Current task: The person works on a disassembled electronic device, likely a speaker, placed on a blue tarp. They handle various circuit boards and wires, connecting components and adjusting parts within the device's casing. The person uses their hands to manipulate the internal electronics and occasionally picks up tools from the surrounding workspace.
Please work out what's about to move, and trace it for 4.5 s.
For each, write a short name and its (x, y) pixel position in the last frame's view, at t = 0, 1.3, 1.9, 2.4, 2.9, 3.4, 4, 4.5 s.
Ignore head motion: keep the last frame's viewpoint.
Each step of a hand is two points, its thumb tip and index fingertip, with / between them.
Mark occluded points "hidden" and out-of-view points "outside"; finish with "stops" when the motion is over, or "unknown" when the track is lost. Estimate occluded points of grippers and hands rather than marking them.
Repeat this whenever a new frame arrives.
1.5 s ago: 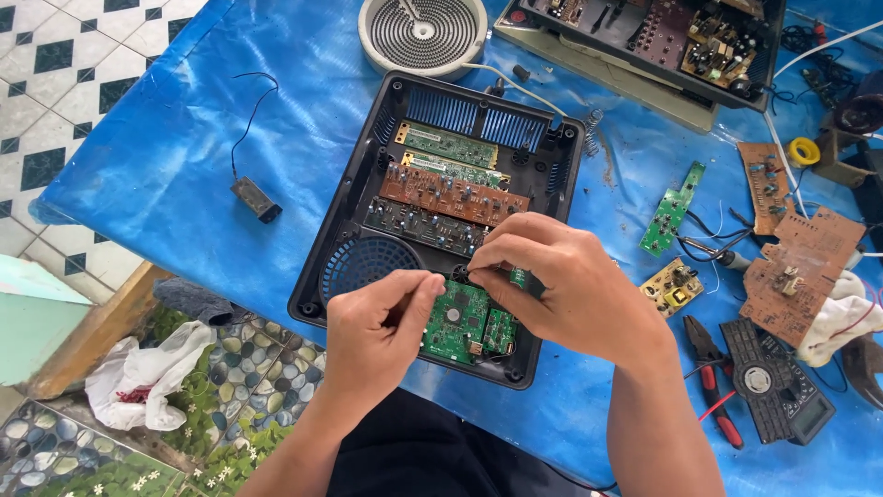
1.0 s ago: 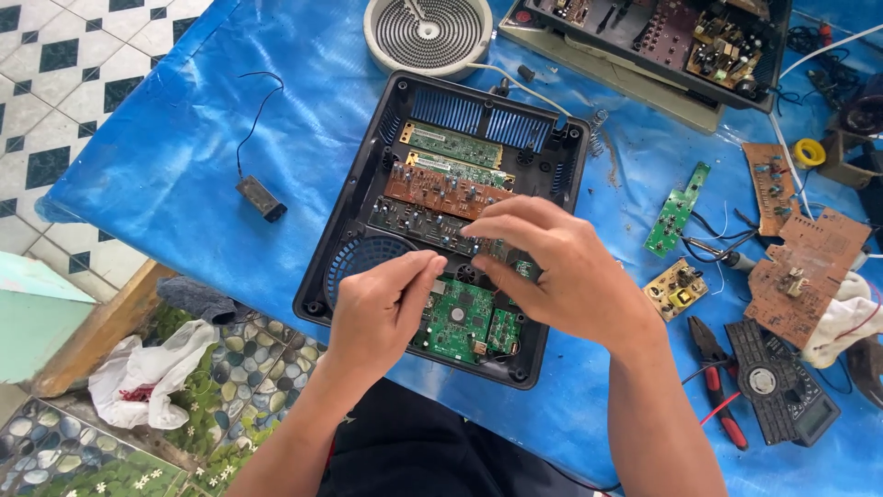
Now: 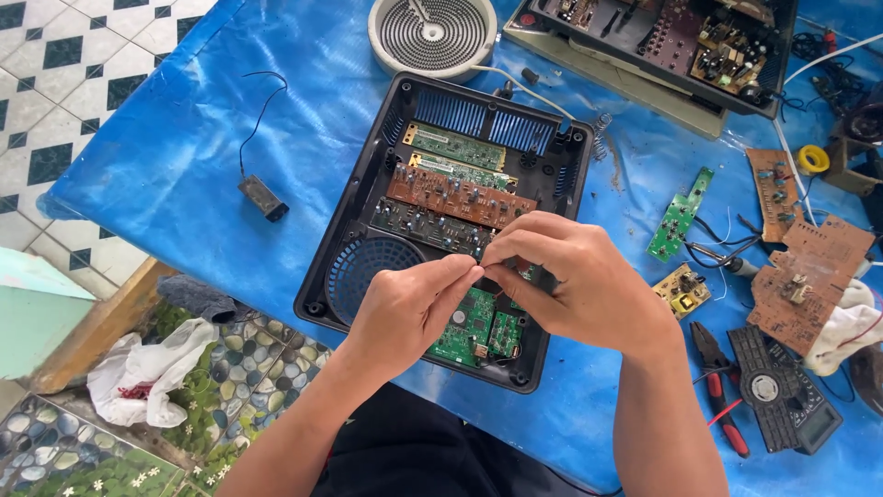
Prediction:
thin black wire: (481, 265) (486, 274) (473, 271) (480, 268) (521, 254) (519, 246) (504, 252) (500, 247)
left hand: (472, 285)/(477, 271) (451, 297)/(457, 298) (462, 290)/(472, 281) (477, 294)/(476, 272) (413, 297)/(421, 297) (300, 250)/(303, 248) (315, 246)/(330, 265) (317, 248)/(334, 273)
right hand: (488, 277)/(481, 263) (506, 267)/(496, 260) (483, 282)/(472, 269) (490, 271)/(480, 265) (535, 251)/(527, 244) (533, 240)/(524, 233) (510, 249)/(503, 243) (507, 247)/(499, 242)

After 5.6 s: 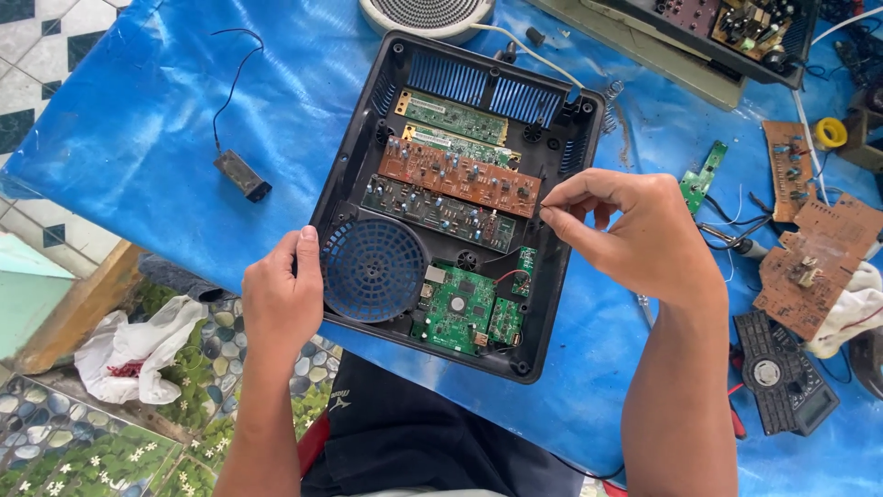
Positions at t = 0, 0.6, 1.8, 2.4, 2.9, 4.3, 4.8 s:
thin black wire: (535, 211) (551, 205) (496, 269) (495, 271) (493, 270) (518, 246) (507, 254)
left hand: (299, 233)/(322, 257) (298, 231)/(323, 253) (394, 270)/(396, 258) (413, 284)/(420, 283) (412, 286)/(418, 285) (461, 289)/(464, 283) (427, 276)/(441, 292)
right hand: (553, 215)/(544, 205) (567, 209)/(557, 202) (511, 274)/(503, 278) (509, 272)/(501, 277) (506, 272)/(501, 276) (536, 219)/(529, 222) (521, 246)/(517, 243)

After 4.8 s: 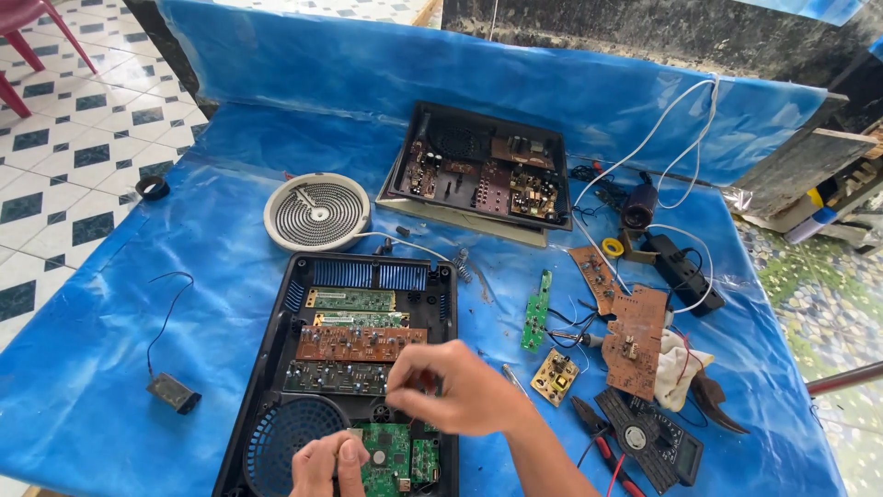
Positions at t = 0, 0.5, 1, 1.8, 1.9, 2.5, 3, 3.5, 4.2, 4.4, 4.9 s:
thin black wire: (382, 406) (391, 395) (399, 386) (406, 324) (403, 316) (381, 302) (359, 296) (351, 293) (397, 297) stops
left hand: (346, 439)/(364, 450) (367, 455)/(368, 461) (291, 457)/(305, 468) (204, 438)/(231, 468) (215, 437)/(240, 459) stops
right hand: (390, 397)/(388, 396) (369, 443)/(365, 446) (408, 380)/(402, 376) (410, 321)/(411, 320) (409, 312)/(409, 313) (385, 300)/(385, 300) (365, 293)/(365, 293) (356, 289)/(355, 287) (400, 293)/(404, 290) (404, 299)/(408, 296) (404, 299)/(406, 300)

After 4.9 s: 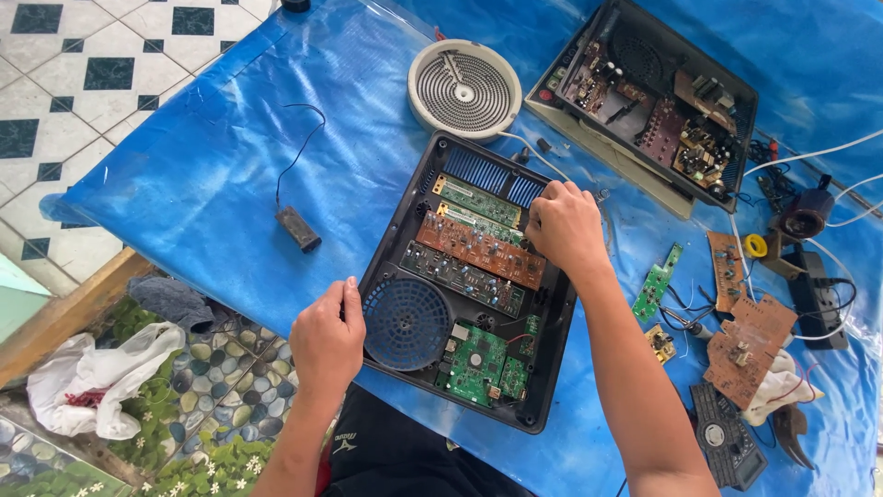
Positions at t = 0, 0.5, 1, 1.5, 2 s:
thin black wire: (528, 218) (525, 220) (534, 245) (539, 239) (544, 236)
left hand: (349, 285)/(357, 311) (349, 284)/(357, 314) (348, 286)/(357, 314) (350, 286)/(357, 315) (352, 286)/(349, 287)
right hand: (537, 221)/(537, 222) (532, 224)/(530, 218) (545, 250)/(539, 246) (547, 241)/(544, 240) (548, 235)/(544, 234)

